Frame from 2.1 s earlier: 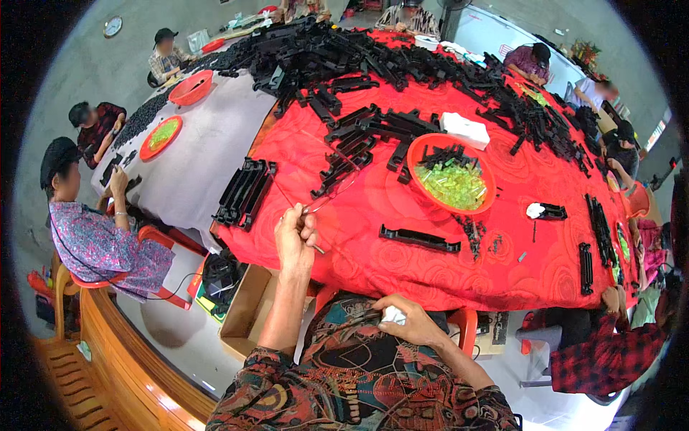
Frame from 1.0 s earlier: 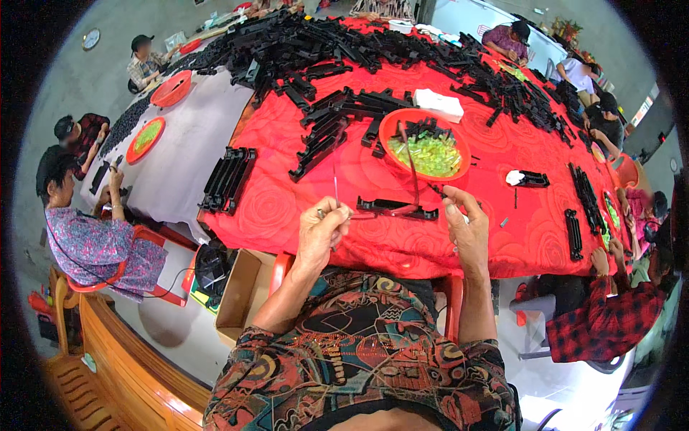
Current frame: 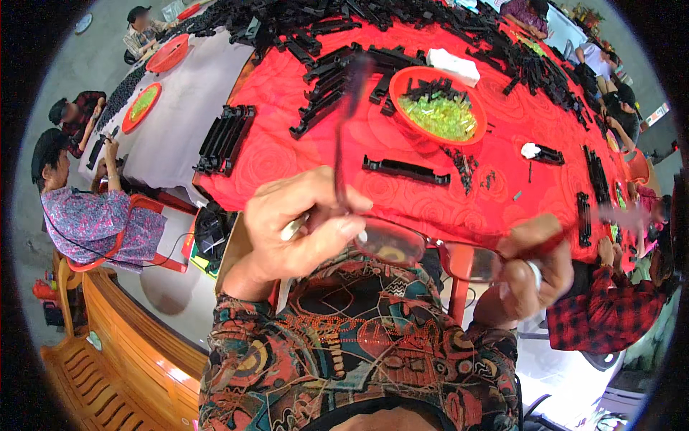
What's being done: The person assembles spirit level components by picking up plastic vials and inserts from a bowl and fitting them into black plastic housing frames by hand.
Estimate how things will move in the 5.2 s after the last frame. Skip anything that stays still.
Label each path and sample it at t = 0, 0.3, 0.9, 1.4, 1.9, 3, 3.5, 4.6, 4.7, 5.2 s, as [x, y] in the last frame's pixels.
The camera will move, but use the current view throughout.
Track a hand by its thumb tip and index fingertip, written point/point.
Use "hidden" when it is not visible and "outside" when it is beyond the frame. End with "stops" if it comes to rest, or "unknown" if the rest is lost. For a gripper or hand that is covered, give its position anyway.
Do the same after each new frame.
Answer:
red-framed eyeglasses: [431, 250] [425, 278] [442, 313] [443, 312] [465, 358] hidden hidden hidden hidden hidden
crumpled white tissue: [533, 276] hidden hidden hidden hidden [559, 365] [502, 181] [496, 173] [496, 173] [495, 165]
threaded metal rod tool: [294, 227] [279, 269] [242, 338] [248, 329] [292, 240] [228, 277] [315, 187] [456, 204] [465, 204] hidden
left hand: [356, 219]/[353, 204] [350, 254]/[346, 224] [345, 358]/[342, 289] [338, 354]/[330, 298] [329, 411]/[301, 404] [218, 272]/[158, 277] [347, 182]/[348, 178] [413, 192]/[419, 180] [408, 190]/[413, 180] [374, 171]/[378, 170]
right hand: [509, 261]/[519, 226] [493, 320]/[522, 288] [514, 345]/[562, 321] [513, 348]/[570, 329] [550, 373]/[579, 355] [578, 429]/[599, 421] [517, 180]/[512, 158] [441, 203]/[435, 193] [455, 204]/[449, 194] [493, 172]/[499, 165]

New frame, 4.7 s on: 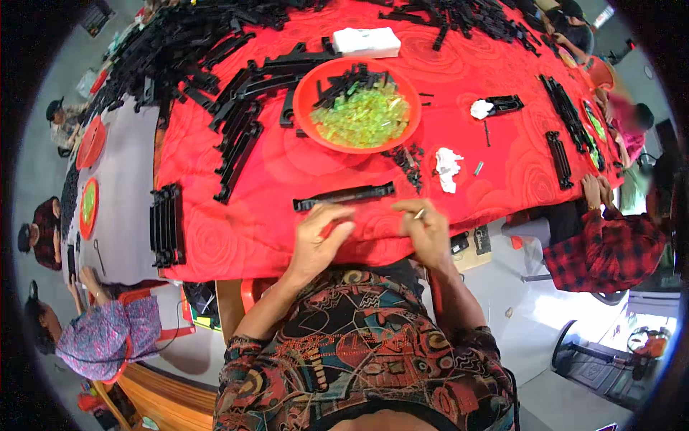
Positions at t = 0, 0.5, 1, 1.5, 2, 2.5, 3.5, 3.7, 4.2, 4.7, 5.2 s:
crumpled white tissue: [448, 169] [449, 143] [467, 109] stops
threaded metal rod tool: [419, 214] hidden hidden hidden hidden [407, 189] [391, 227] [391, 232] [384, 243] [385, 237] [400, 210]
small black plastic insert: hidden hidden hidden hidden hidden hidden hidden hidden hidden [315, 76] [334, 100]
left hand: [350, 225]/[352, 212] [312, 209]/[316, 206] [268, 197]/[269, 192] [248, 176]/[242, 165] [330, 214]/[333, 202] [331, 212]/[334, 205] [329, 114]/[327, 107] [348, 104]/[343, 98] [323, 111]/[322, 102] [316, 85]/[306, 86] [335, 103]/[328, 98]
right hand: [408, 217]/[399, 207] [449, 150]/[454, 140] [474, 118]/[471, 116] [453, 163]/[441, 158] [435, 174]/[419, 169] [420, 168]/[397, 168] [396, 197]/[382, 206] [393, 198]/[380, 207] [380, 210]/[368, 219] [384, 201]/[372, 212] [384, 203]/[377, 207]

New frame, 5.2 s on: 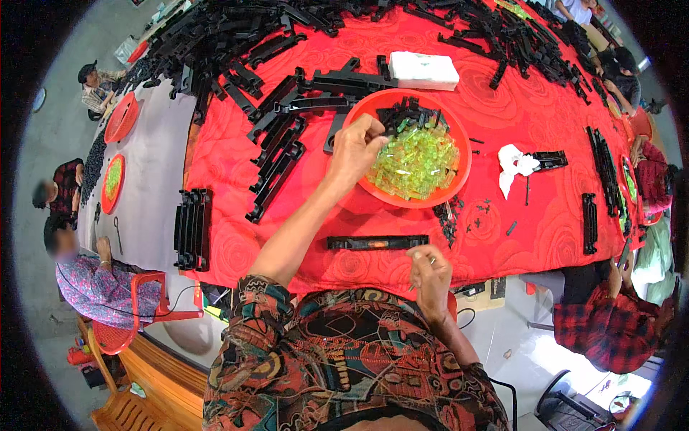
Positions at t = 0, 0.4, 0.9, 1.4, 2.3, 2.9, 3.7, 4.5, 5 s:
threaded metal rod tool: [431, 262] [437, 241] [443, 251] [418, 250] [406, 249] [400, 249] hidden [410, 260] [423, 263]
small black plastic insert: [383, 135] [409, 231] [402, 240] [389, 241] [381, 242] [381, 243] hidden hidden hidden
left hand: [384, 138]/[377, 131] [400, 236]/[397, 230] [364, 240]/[364, 235] [355, 252]/[359, 244] [358, 252]/[363, 244] [367, 242]/[362, 230] [366, 246]/[358, 236] [371, 243]/[367, 232] [384, 242]/[368, 233]
right hand: [417, 252]/[409, 255] [418, 230]/[420, 231] [424, 243]/[427, 250] [399, 242]/[400, 248] [388, 243]/[396, 250] [388, 244]/[397, 248] [386, 243]/[394, 246] [401, 252]/[397, 242] [442, 239]/[424, 235]

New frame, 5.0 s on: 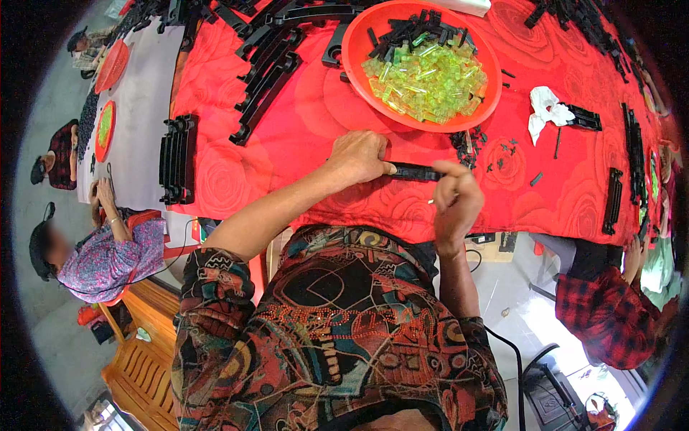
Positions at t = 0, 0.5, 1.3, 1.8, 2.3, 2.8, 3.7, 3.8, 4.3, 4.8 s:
threaded metal rod tool: [434, 201] hidden hidden hidden hidden hidden hidden hidden [434, 185] [439, 189]
black plastic level housing: [390, 170] [390, 170] [389, 171] [390, 170] [394, 171] [395, 170] [394, 169] [397, 169] [389, 170] [235, 160]
left hand: [389, 171]/[372, 160] [390, 174]/[372, 162] [389, 175]/[371, 164] [387, 174]/[372, 163] [388, 176]/[372, 163] [389, 176]/[377, 161] [383, 167]/[372, 160] [389, 170]/[372, 158] [376, 188]/[374, 157] [244, 180]/[226, 172]
right hand: [459, 176]/[438, 168] [449, 158]/[437, 146] [453, 160]/[440, 152] [446, 155]/[431, 150] [446, 154]/[436, 146] [441, 148]/[427, 141] [439, 148]/[426, 141] [443, 148]/[430, 140] [480, 171]/[469, 160] [481, 162]/[474, 160]

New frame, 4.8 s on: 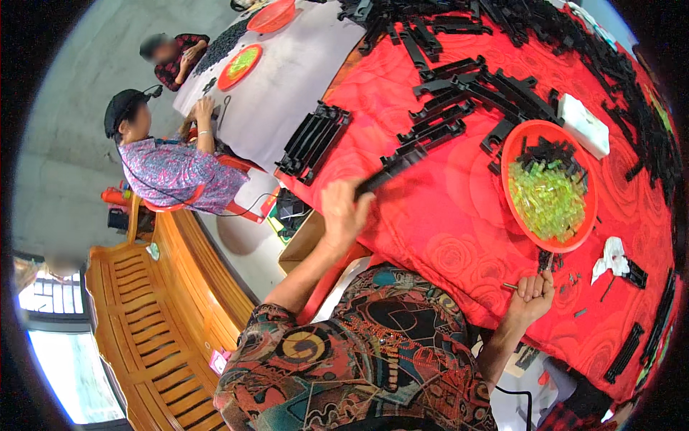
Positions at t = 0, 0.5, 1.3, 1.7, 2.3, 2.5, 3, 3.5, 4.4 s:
threaded metal rod tool: [510, 287] [494, 289] [492, 286] [492, 286] [495, 284] [493, 283] [493, 285] [494, 284] [498, 294]
black plastic level housing: [382, 177] [336, 136] [340, 147] stops
black plastic level housing: [426, 144] [426, 144] [419, 147] [476, 222] [527, 249] [527, 249] [527, 249] [527, 249] [484, 228]
yellow-green level vial: hidden hidden hidden hidden hidden hidden hidden [574, 216] [506, 265]
left hand: [370, 196]/[362, 180] [331, 158]/[319, 146] [390, 166]/[384, 152] [429, 222]/[435, 204] [486, 208]/[491, 198] [543, 202]/[547, 197] [563, 212]/[574, 207] [573, 221]/[575, 212] [443, 228]/[450, 202]
right hand: [550, 279]/[546, 274] [531, 275]/[527, 269] [524, 272]/[523, 264] [524, 273]/[524, 267] [526, 270]/[525, 264] [522, 268]/[520, 261] [520, 266]/[519, 259] [523, 267]/[522, 260] [512, 271]/[516, 264]

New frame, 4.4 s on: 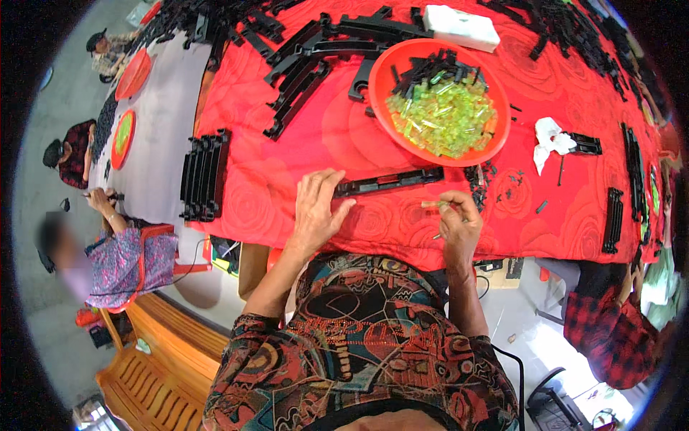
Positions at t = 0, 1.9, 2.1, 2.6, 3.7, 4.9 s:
yellow-green level vial: [433, 204] [388, 192] stops
left hand: [350, 200]/[342, 172] [370, 207]/[381, 193] [370, 206]/[380, 194] [372, 206]/[380, 194] [374, 207]/[378, 197] [378, 112]/[376, 107]
right hand: [442, 206]/[443, 198] [456, 187]/[434, 179] [445, 181]/[424, 174] [429, 174]/[412, 169] [403, 171]/[389, 170] [429, 200]/[424, 193]

